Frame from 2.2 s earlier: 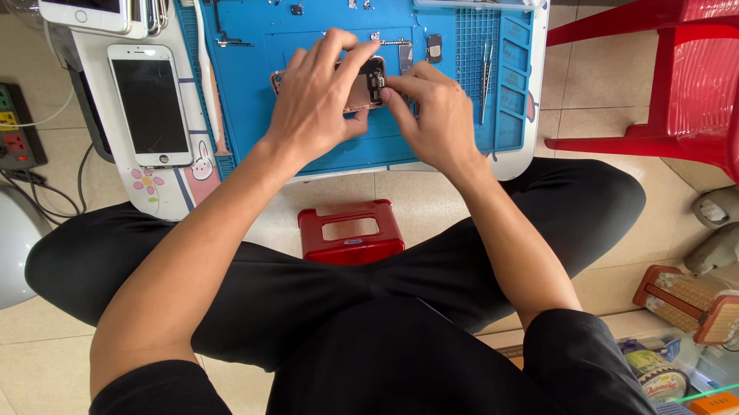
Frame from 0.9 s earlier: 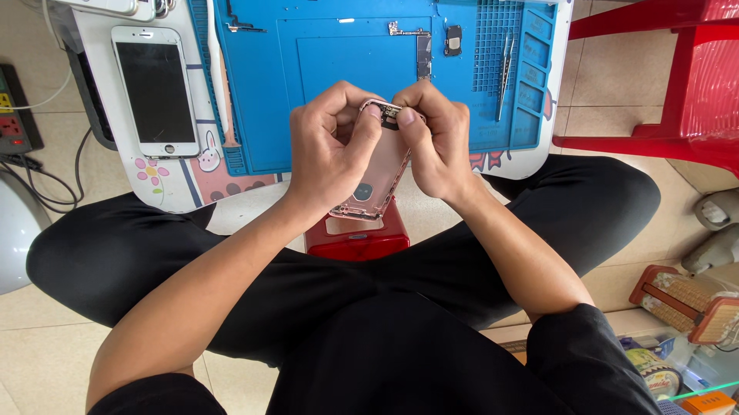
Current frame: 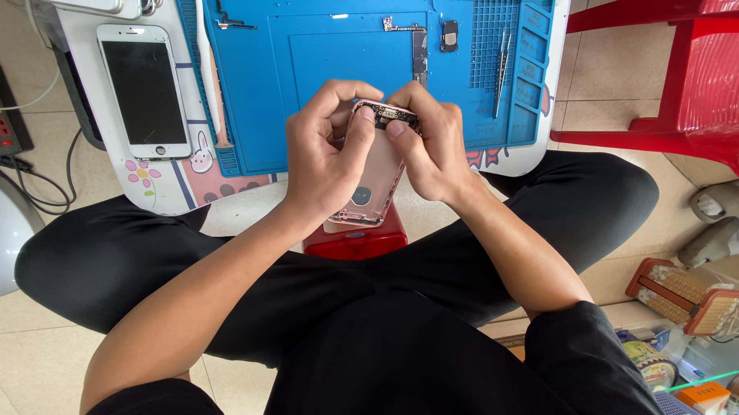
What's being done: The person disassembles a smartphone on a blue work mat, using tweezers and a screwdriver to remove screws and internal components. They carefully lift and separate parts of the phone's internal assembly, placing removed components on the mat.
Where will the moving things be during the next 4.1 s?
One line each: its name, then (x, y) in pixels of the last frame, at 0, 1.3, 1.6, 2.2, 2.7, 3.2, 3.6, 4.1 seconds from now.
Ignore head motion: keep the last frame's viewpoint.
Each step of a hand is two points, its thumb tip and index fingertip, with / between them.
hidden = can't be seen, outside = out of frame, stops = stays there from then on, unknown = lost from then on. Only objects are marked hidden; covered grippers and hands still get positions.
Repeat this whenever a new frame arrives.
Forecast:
rose-gold phone housing: (369, 164) (366, 161) (367, 130) (336, 67) (343, 71) stops
metal tweezers: (501, 75) (501, 75) (501, 75) (501, 75) (502, 69) (516, 85) (436, 126) (444, 121)
left hand: (364, 108)/(381, 100) (377, 117)/(387, 93) (373, 103)/(361, 40) (330, 43)/(349, 33) (341, 42)/(351, 35) (324, 39)/(344, 36) (386, 111)/(388, 108) (387, 102)/(393, 94)
right hand: (393, 120)/(386, 124) (399, 114)/(387, 125) (413, 84)/(390, 89) (509, 50)/(516, 49) (503, 58)/(508, 71) (503, 61)/(504, 56) (411, 126)/(414, 120) (408, 119)/(411, 109)

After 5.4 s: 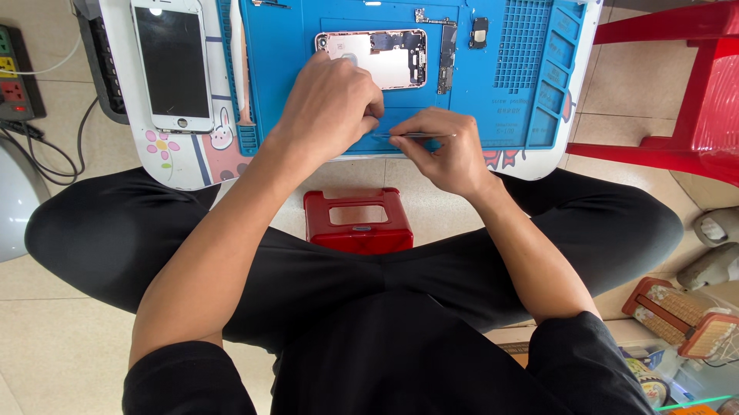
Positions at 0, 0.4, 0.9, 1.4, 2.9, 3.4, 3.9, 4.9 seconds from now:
metal tweezers: (420, 135) (463, 99) (517, 107) (499, 130) (461, 78) (458, 72) stops
left hand: (380, 115)/(376, 113) (403, 102)/(399, 97) (426, 81)/(425, 80) (438, 90)/(437, 86) (411, 86)/(408, 54) stops
right hand: (390, 138)/(390, 135) (429, 98)/(427, 97) (482, 88)/(486, 88) (456, 112)/(463, 112) (438, 65)/(439, 75) (436, 60)/(436, 68) stops

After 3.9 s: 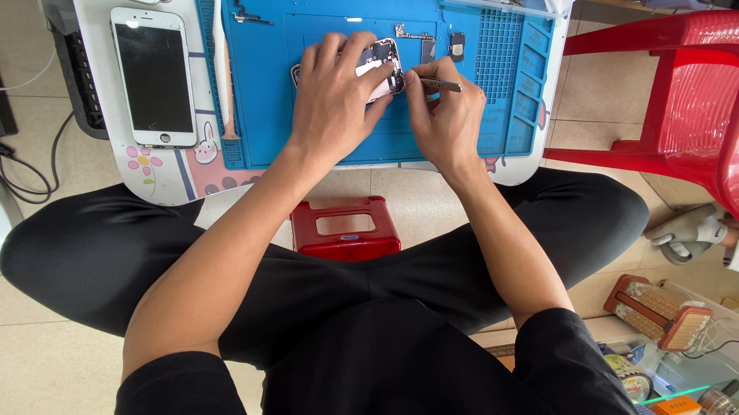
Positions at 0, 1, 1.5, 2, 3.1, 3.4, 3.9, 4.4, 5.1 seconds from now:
metal tweezers: (432, 82) (434, 78) (434, 82) (433, 82) (434, 81) (433, 81) (520, 58) (531, 98) (522, 74)
right hand: (411, 73)/(415, 78) (411, 71)/(415, 79) (414, 73)/(414, 79) (413, 74)/(414, 79) (412, 74)/(415, 80) (413, 75)/(415, 80) (496, 49)/(490, 47) (500, 104)/(514, 62) (520, 47)/(521, 32)

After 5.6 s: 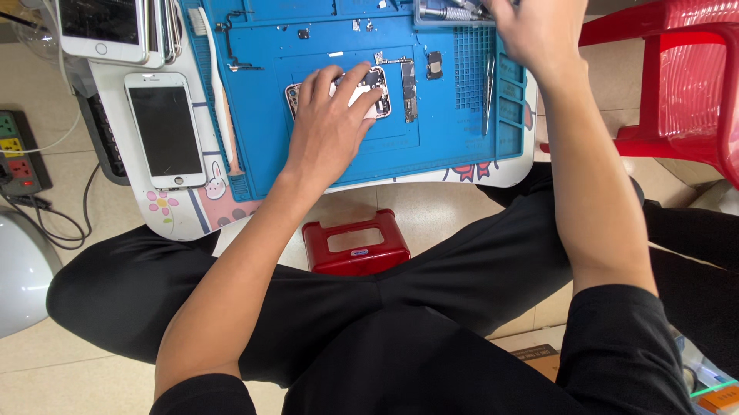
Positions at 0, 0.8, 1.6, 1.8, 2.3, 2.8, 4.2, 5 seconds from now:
gray precision screwdriver: hidden (423, 86) (414, 75) (415, 74) (414, 73) (408, 76) (386, 84) (379, 79)

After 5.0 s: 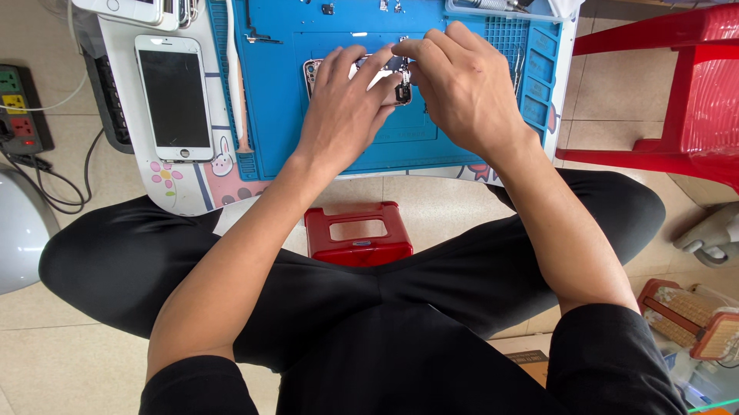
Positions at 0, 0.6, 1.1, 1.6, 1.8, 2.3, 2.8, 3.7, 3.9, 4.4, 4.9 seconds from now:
metal tweezers: (517, 74) (517, 74) (517, 74) (517, 74) (517, 74) (520, 108) (536, 167) (482, 114) (475, 119) (456, 123) (409, 155)
gray precision screwdriver: (408, 66) (473, 46) hidden hidden hidden hidden hidden hidden hidden hidden hidden
left hand: (392, 101)/(400, 78) (390, 102)/(400, 80) (391, 105)/(400, 79) (392, 104)/(402, 76) (391, 102)/(404, 75) (390, 99)/(406, 80) (392, 103)/(402, 74) (397, 105)/(399, 58) stops
right hand: (414, 57)/(402, 48) (488, 24)/(480, 20) outside unknown

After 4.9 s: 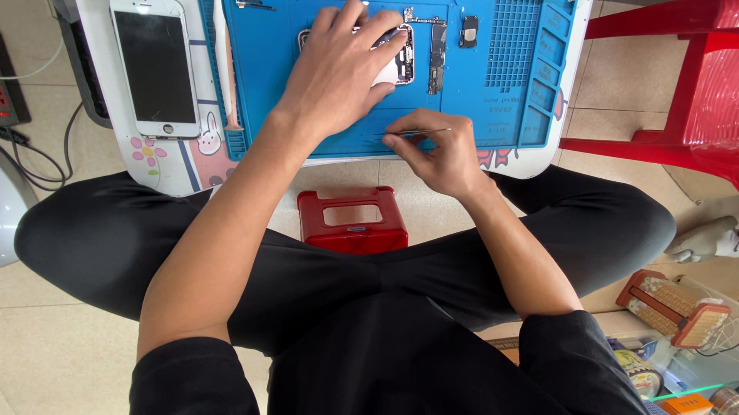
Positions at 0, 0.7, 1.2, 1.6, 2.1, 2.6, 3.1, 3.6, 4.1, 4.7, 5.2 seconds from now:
metal tweezers: (412, 134) (410, 141) (409, 142) (407, 142) (459, 100) (439, 101) (435, 101) (440, 99) (441, 99) (522, 65) (520, 96)
right hand: (386, 137)/(388, 131) (383, 134)/(386, 136) (382, 135)/(384, 137) (383, 136)/(386, 137) (437, 84)/(439, 85) (421, 83)/(424, 84) (419, 83)/(421, 84) (422, 81)/(425, 83) (422, 81)/(425, 83) (505, 49)/(504, 37) (531, 70)/(534, 60)

